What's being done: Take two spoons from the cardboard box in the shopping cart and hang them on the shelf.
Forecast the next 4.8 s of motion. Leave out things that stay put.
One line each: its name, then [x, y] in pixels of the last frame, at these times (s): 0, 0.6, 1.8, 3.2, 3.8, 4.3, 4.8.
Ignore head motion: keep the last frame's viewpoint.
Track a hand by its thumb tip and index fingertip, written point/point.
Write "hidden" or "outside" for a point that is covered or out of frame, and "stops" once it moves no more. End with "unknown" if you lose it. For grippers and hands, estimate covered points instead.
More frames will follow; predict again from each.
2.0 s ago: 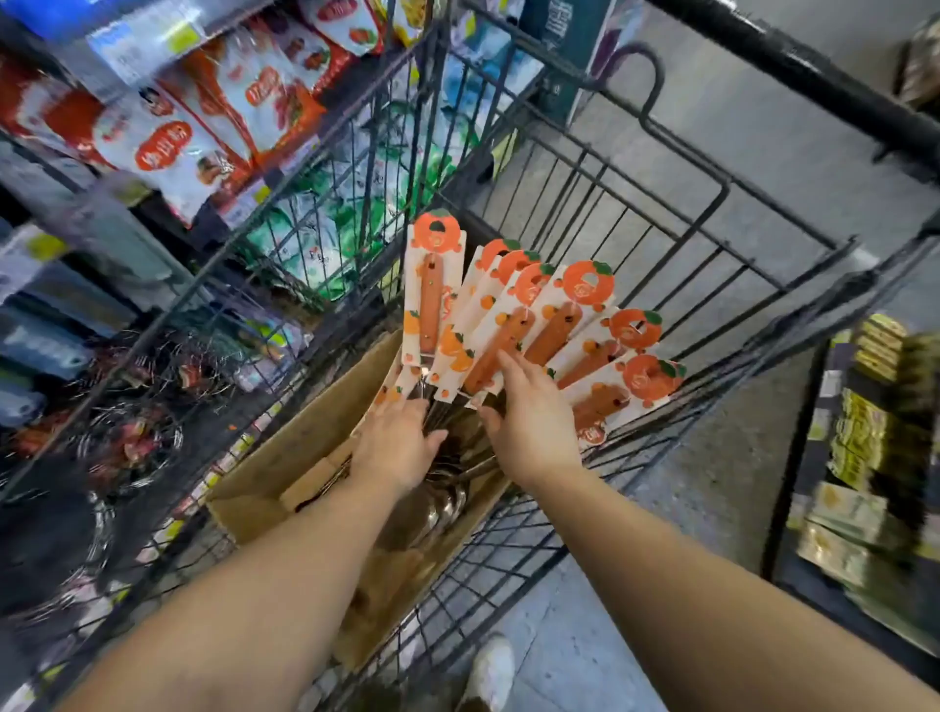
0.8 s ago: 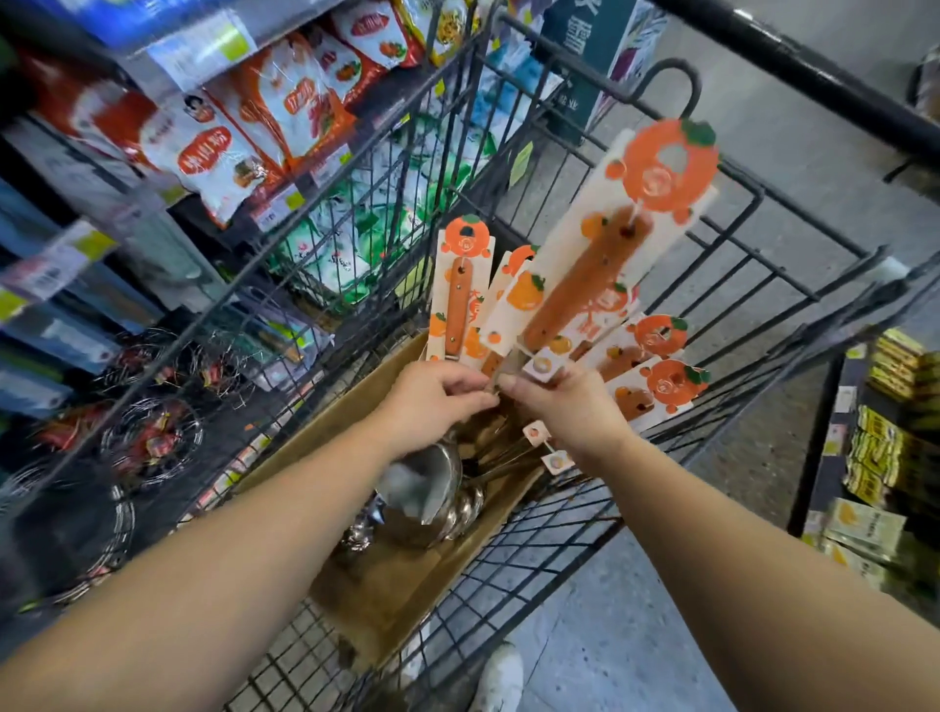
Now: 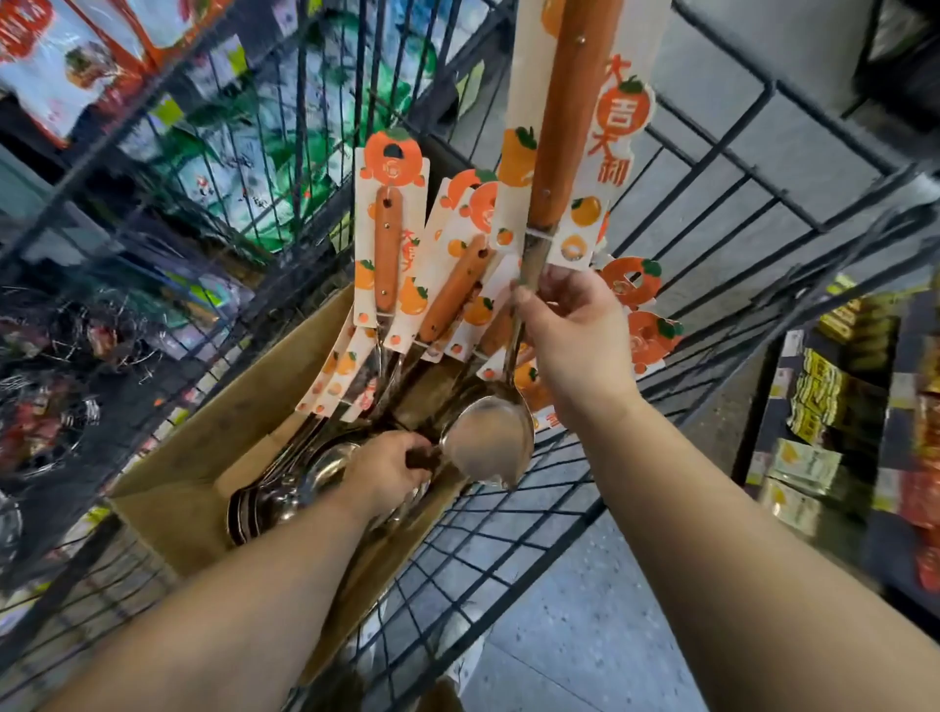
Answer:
wooden-handled steel spatula spoon: [511, 411] [443, 399] hidden hidden hidden hidden hidden
left hand: [430, 472]/[429, 445] [387, 430]/[381, 434] unknown
right hand: [517, 286]/[521, 271] [501, 305]/[502, 290] unknown

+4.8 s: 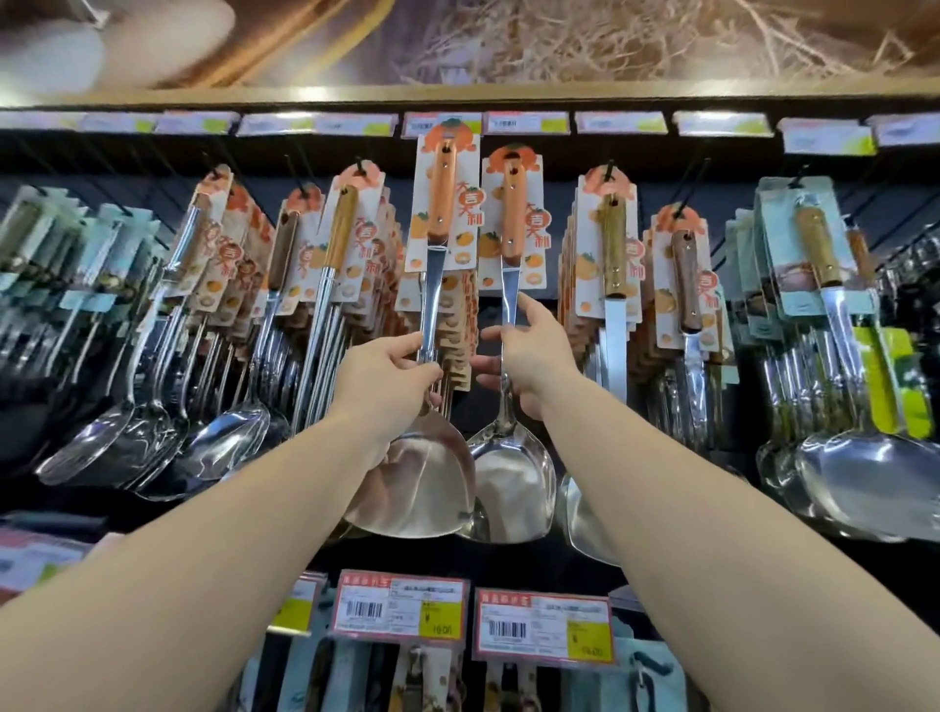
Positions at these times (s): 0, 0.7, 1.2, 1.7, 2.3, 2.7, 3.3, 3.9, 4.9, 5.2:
wooden-handled steel spatula spoon: [510, 326] [507, 341] [512, 365] [503, 379] hidden hidden hidden hidden hidden hidden
wooden-handled steel spatula spoon: [430, 316] [420, 327] [429, 334] [457, 339] [509, 351] [506, 330] [506, 357] [498, 360] hidden hidden
left hand: [439, 367]/[423, 330] [425, 380]/[411, 343] [432, 389]/[417, 353] [459, 398]/[438, 368] [440, 394]/[422, 358] [433, 400]/[413, 361] [421, 407]/[404, 367] [548, 474]/[532, 426] unknown
right hand: [501, 329]/[511, 290] [501, 332]/[509, 295] [505, 363]/[520, 332] [440, 356]/[460, 326] [496, 380]/[491, 344] [497, 355]/[489, 325] [494, 375]/[502, 363] [578, 449]/[584, 410] unknown

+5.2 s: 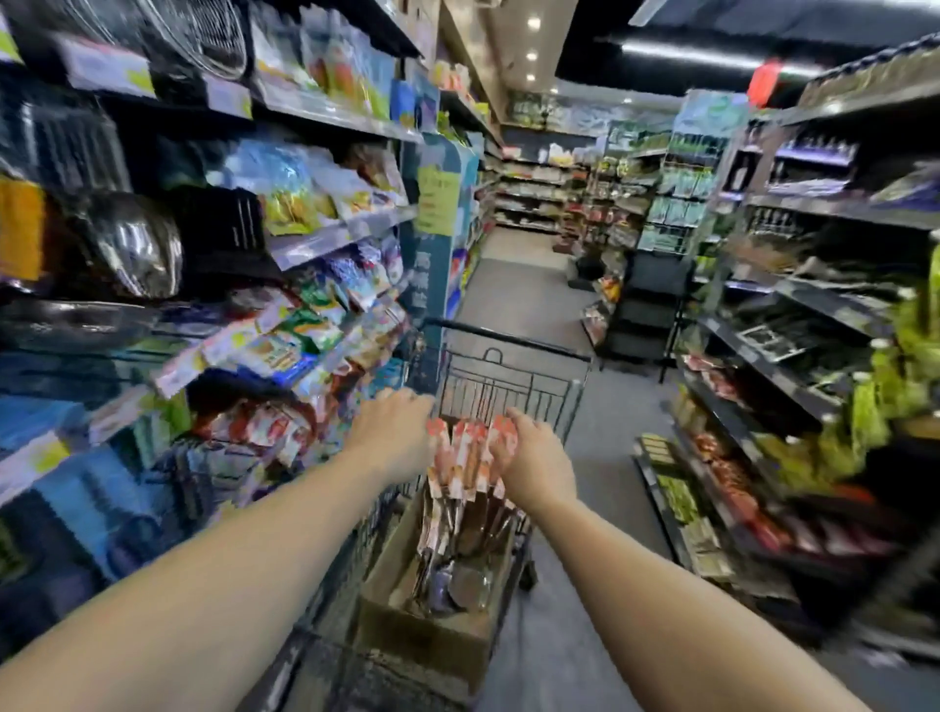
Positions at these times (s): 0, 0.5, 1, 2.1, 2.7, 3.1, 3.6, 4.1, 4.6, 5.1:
wooden-handled steel spatula spoon: hidden [499, 490] [499, 490] [499, 490] [502, 514] [506, 525] [497, 489] [414, 408] hidden hidden
wooden-handled steel spatula spoon: hidden [511, 498] [511, 498] [497, 494] [458, 479] [453, 473] [459, 440] [346, 363] hidden hidden
left hand: [443, 432]/[431, 400] [455, 462]/[447, 442] [451, 498]/[447, 486] [462, 525]/[462, 512] [434, 504]/[438, 503] [425, 505]/[427, 505] [440, 482]/[440, 480] [352, 439]/[340, 444] unknown
right hand: [494, 438]/[506, 406] [501, 478]/[508, 460] [485, 523]/[499, 520] [477, 509]/[485, 507] [488, 532]/[501, 532] [488, 540]/[491, 537] [477, 504]/[484, 504] [392, 443]/[399, 433] unknown

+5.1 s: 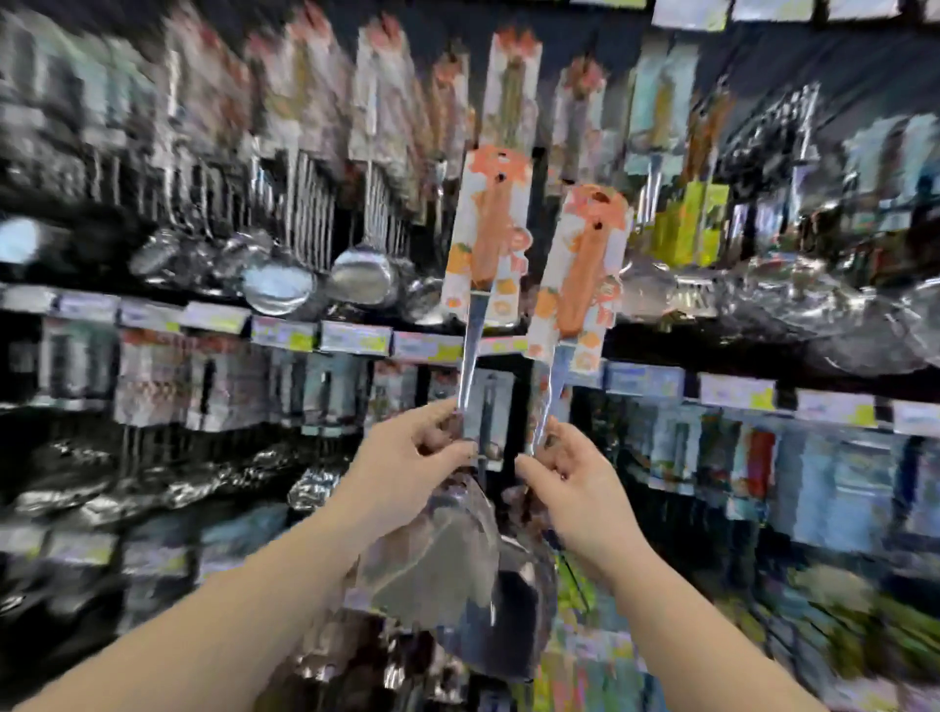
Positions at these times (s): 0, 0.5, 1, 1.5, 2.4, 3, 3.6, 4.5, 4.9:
wooden-handled steel spatula spoon: [549, 404] [379, 255] [399, 185] [417, 181] [419, 192] hidden hidden hidden hidden
wooden-handled steel spatula spoon: [470, 360] [290, 235] [337, 192] [341, 190] [374, 199] [407, 182] [412, 190] [424, 197] [407, 202]
left hand: [475, 444]/[476, 399] [306, 301]/[301, 289] [342, 236]/[337, 203] [348, 225]/[341, 193] [384, 244]/[384, 213] [371, 217]/[363, 194] [369, 225]/[358, 197] [371, 243]/[362, 218] [391, 260]/[383, 238]
right hand: [517, 458]/[531, 421] [363, 295]/[362, 272] [392, 212]/[390, 199] [409, 199]/[427, 175] [372, 204]/[385, 193] [399, 200]/[395, 187] [405, 207]/[403, 194] [416, 213]/[444, 196] [413, 248]/[438, 229]

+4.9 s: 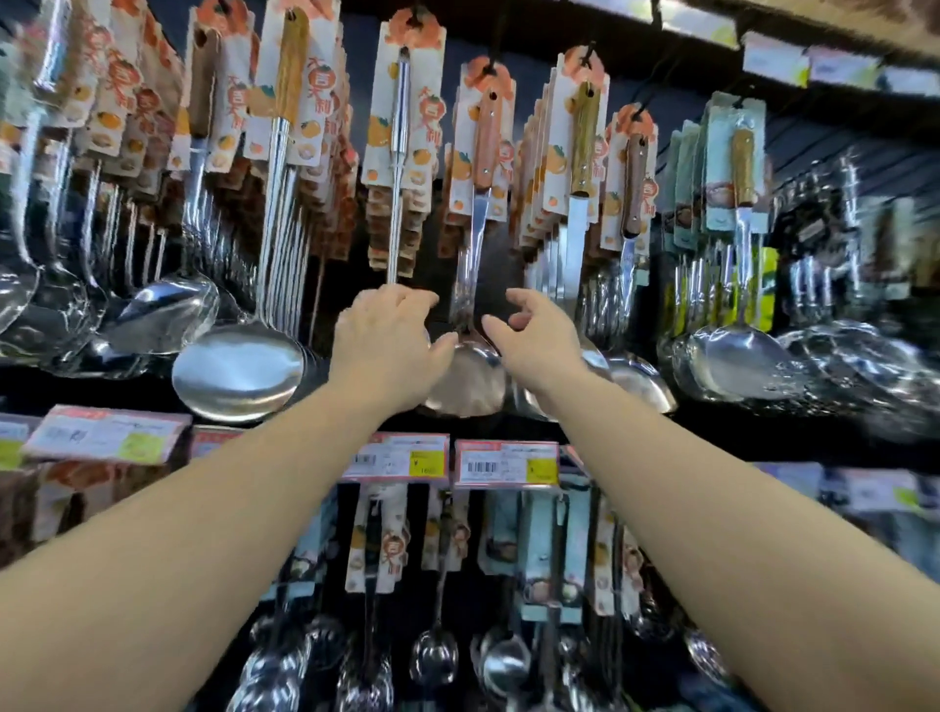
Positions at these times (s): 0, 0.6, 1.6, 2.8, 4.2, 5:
left hand: [455, 333]/[432, 298] outside unknown
right hand: [486, 315]/[509, 288] outside unknown

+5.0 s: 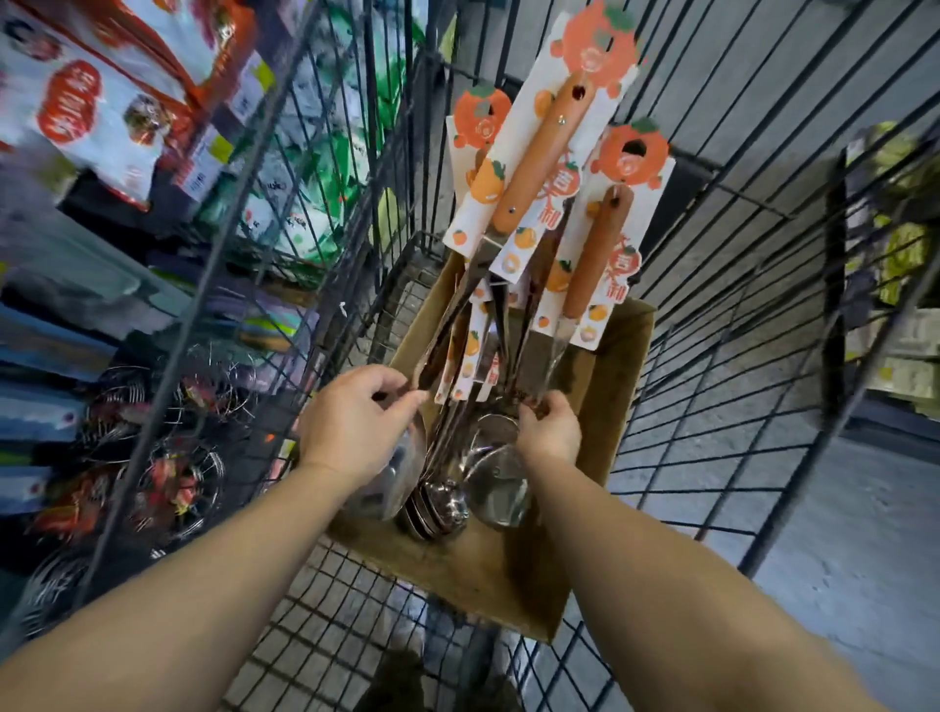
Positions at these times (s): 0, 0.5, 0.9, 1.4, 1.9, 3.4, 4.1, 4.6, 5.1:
wooden-handled steel spatula spoon: [458, 301] [499, 250] hidden hidden hidden hidden hidden hidden hidden
wooden-handled steel spatula spoon: [554, 360] [655, 356] hidden hidden hidden hidden hidden hidden hidden
left hand: [424, 386]/[406, 380] [446, 430]/[410, 430] unknown
right hand: [530, 404]/[532, 393] [561, 460]/[565, 448] unknown

